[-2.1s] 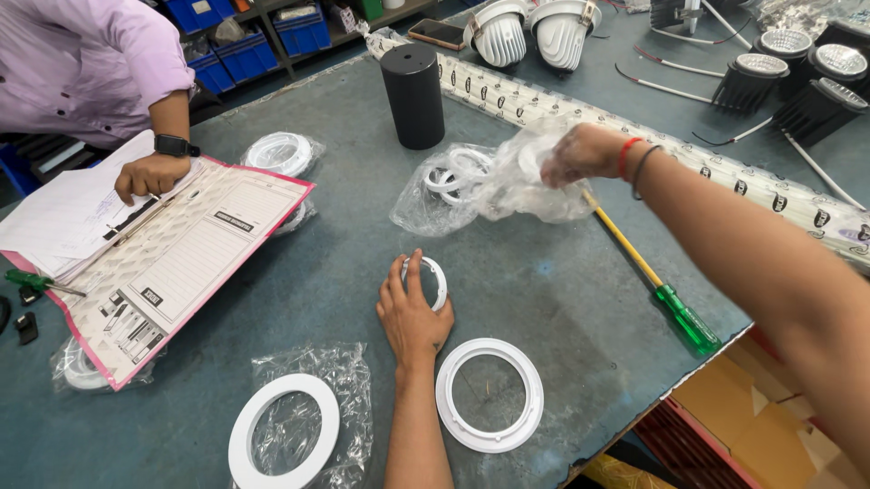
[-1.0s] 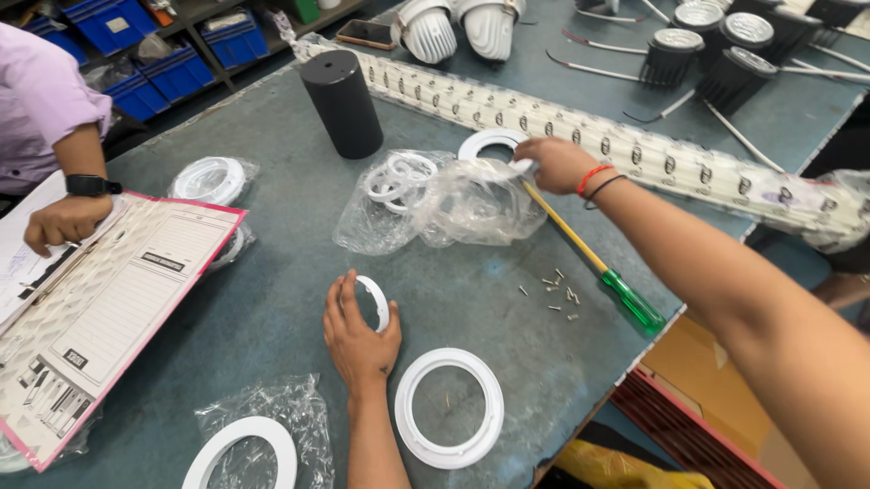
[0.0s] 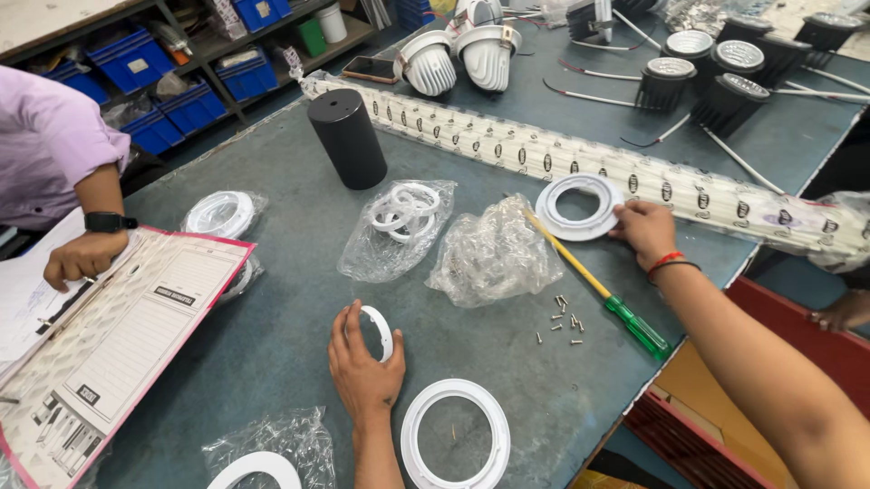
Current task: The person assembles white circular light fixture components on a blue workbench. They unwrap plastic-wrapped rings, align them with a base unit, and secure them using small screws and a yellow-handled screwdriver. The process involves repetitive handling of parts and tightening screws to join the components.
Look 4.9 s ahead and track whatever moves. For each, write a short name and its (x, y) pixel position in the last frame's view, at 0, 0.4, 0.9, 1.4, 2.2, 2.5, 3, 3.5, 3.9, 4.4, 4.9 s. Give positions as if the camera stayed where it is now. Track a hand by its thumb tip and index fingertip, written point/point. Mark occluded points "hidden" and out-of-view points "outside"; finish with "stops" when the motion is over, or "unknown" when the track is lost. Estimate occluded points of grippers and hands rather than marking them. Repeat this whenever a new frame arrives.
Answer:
small white inner ring: (370, 334) (365, 336) (393, 434) outside outside outside outside (555, 479) (512, 437) (497, 459) (557, 407)
large white outer ring: (455, 437) (455, 437) (455, 437) (455, 437) (455, 437) (455, 437) (455, 437) (454, 456) (480, 446) stops
assembled white ring fixture: (579, 206) (559, 221) stops
left hand: (396, 335)/(354, 303) (392, 335)/(348, 305) (406, 448)/(350, 393) outside outside outside outside outside/(420, 457) outside/(445, 473) outside/(432, 471) outside/(455, 471)
right hand: (616, 206)/(612, 208) (597, 214)/(598, 208) (808, 458)/(772, 411) outside/(713, 477) outside/(540, 464) outside outside outside (548, 479)/(539, 463) outside/(519, 483) (599, 404)/(580, 398)

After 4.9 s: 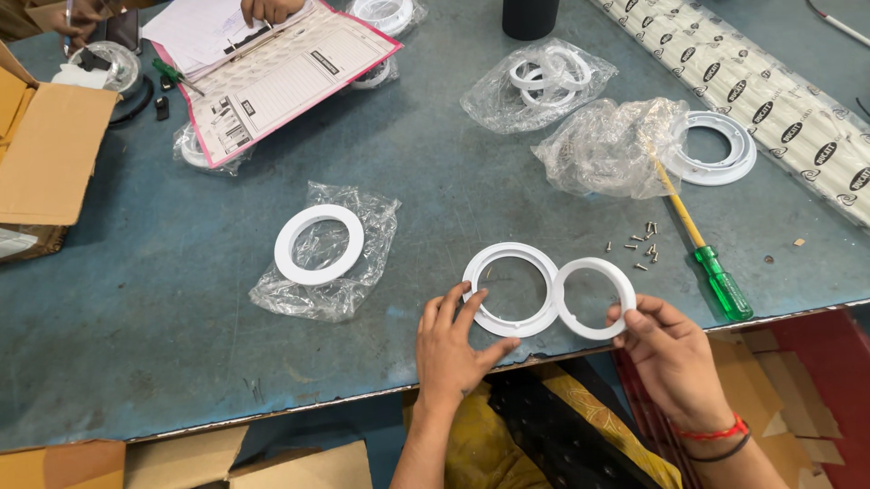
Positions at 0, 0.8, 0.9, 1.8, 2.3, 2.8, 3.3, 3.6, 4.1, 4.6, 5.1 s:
small white inner ring: (594, 299) (577, 343) (575, 359) (554, 321) (513, 308) (507, 302) (511, 300) (511, 302) (508, 318) (509, 323) (532, 313)
large white outer ring: (511, 289) (499, 305) (499, 305) (502, 308) (512, 309) (510, 306) (515, 304) (512, 304) (512, 317) stops
left hand: (518, 342)/(483, 295) (567, 415)/(542, 367) (575, 420)/(558, 384) (491, 353)/(453, 294) (520, 361)/(461, 297) (519, 361)/(461, 299) (512, 359)/(461, 298) (514, 360)/(460, 299) (518, 379)/(465, 298) (509, 381)/(465, 297) (522, 388)/(464, 293)
right hand: (635, 314)/(621, 303) (627, 330)/(593, 321) (616, 343)/(581, 333) (562, 376)/(552, 350) (524, 351)/(506, 328) (539, 340)/(523, 330) (510, 342)/(501, 324) (543, 329)/(532, 305) (522, 366)/(520, 341) (504, 364)/(503, 330) (581, 318)/(558, 311)

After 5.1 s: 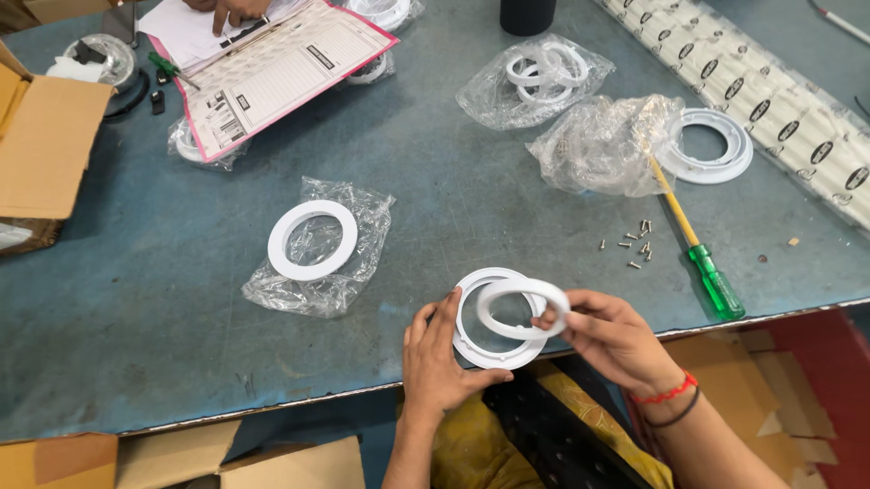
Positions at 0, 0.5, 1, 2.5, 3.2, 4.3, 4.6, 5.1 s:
small white inner ring: (522, 308) (574, 342) (503, 314) (506, 310) (501, 314) (511, 323) (506, 318) (503, 319)
left hand: (512, 383)/(456, 288) (516, 383)/(458, 291) (515, 381)/(451, 290) (476, 349)/(461, 291) (482, 303)/(471, 284) (493, 308)/(486, 293) (486, 299)/(481, 281) (487, 301)/(482, 281)
right hand: (570, 314)/(548, 306) (622, 348)/(608, 344) (526, 357)/(510, 342) (506, 351)/(499, 337) (542, 354)/(544, 310) (546, 312)/(530, 297) (539, 315)/(533, 284) (538, 357)/(524, 337)

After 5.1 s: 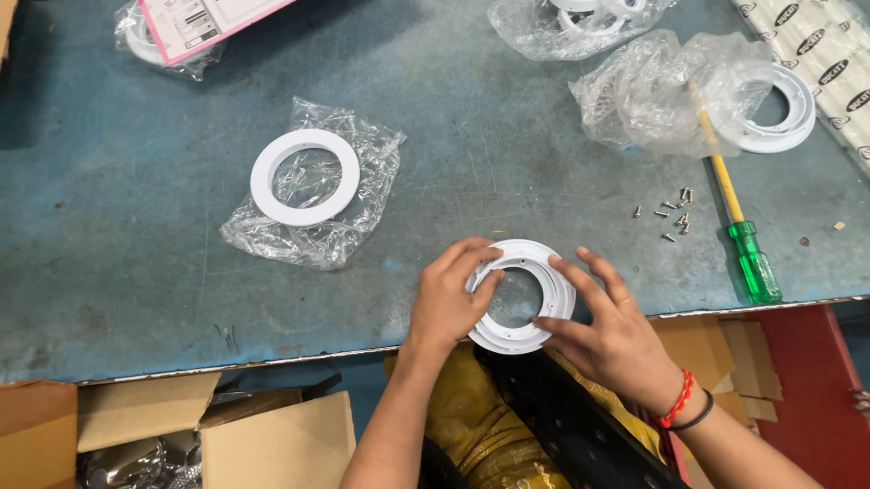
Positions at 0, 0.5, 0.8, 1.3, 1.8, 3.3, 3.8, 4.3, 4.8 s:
small white inner ring: (517, 297) (517, 299) (515, 297) (513, 286) (523, 298) (502, 279) (507, 280) (509, 278) (531, 291)
large white outer ring: (519, 296) (517, 299) (512, 296) (515, 289) (524, 299) (502, 279) (507, 281) (509, 282) (531, 291)
small metal screw: hidden hidden hidden hidden (686, 256) (686, 256) (668, 258) (658, 284) (589, 319)
left hand: (500, 275)/(498, 252) (517, 304)/(514, 283) (535, 344)/(533, 329) (519, 323)/(522, 306) (515, 324)/(524, 310) (513, 326)/(521, 309) (520, 327)/(525, 309) (526, 327)/(523, 308) (549, 324)/(539, 312)
right hand: (550, 343)/(540, 321) (551, 341)/(543, 325) (550, 339)/(543, 316) (555, 346)/(554, 295) (559, 332)/(559, 301) (668, 273)/(667, 260) (662, 260)/(663, 252) (650, 285)/(647, 274) (572, 319)/(582, 309)

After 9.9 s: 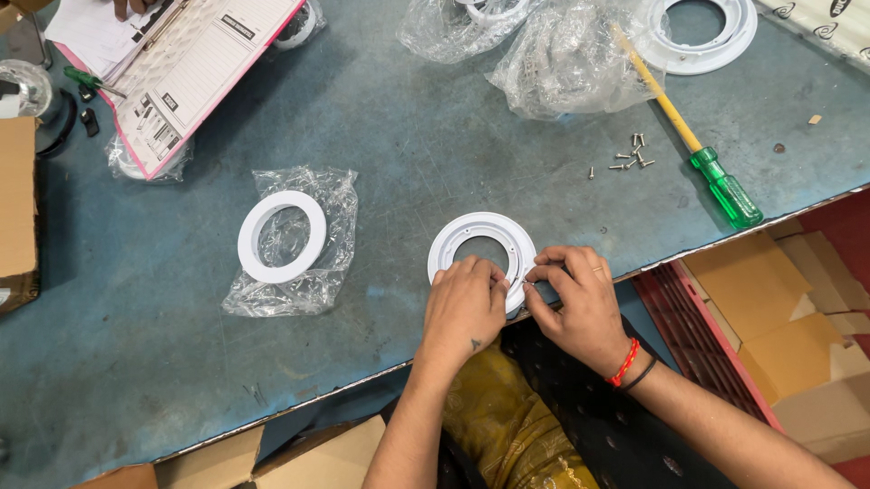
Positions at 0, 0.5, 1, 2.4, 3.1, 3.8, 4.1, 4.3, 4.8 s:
left hand: (506, 283)/(499, 281) (506, 283)/(499, 281) (506, 283)/(500, 282) (507, 283)/(500, 280) (507, 282)/(503, 274) (507, 279)/(505, 273) (513, 295)/(511, 268) stops

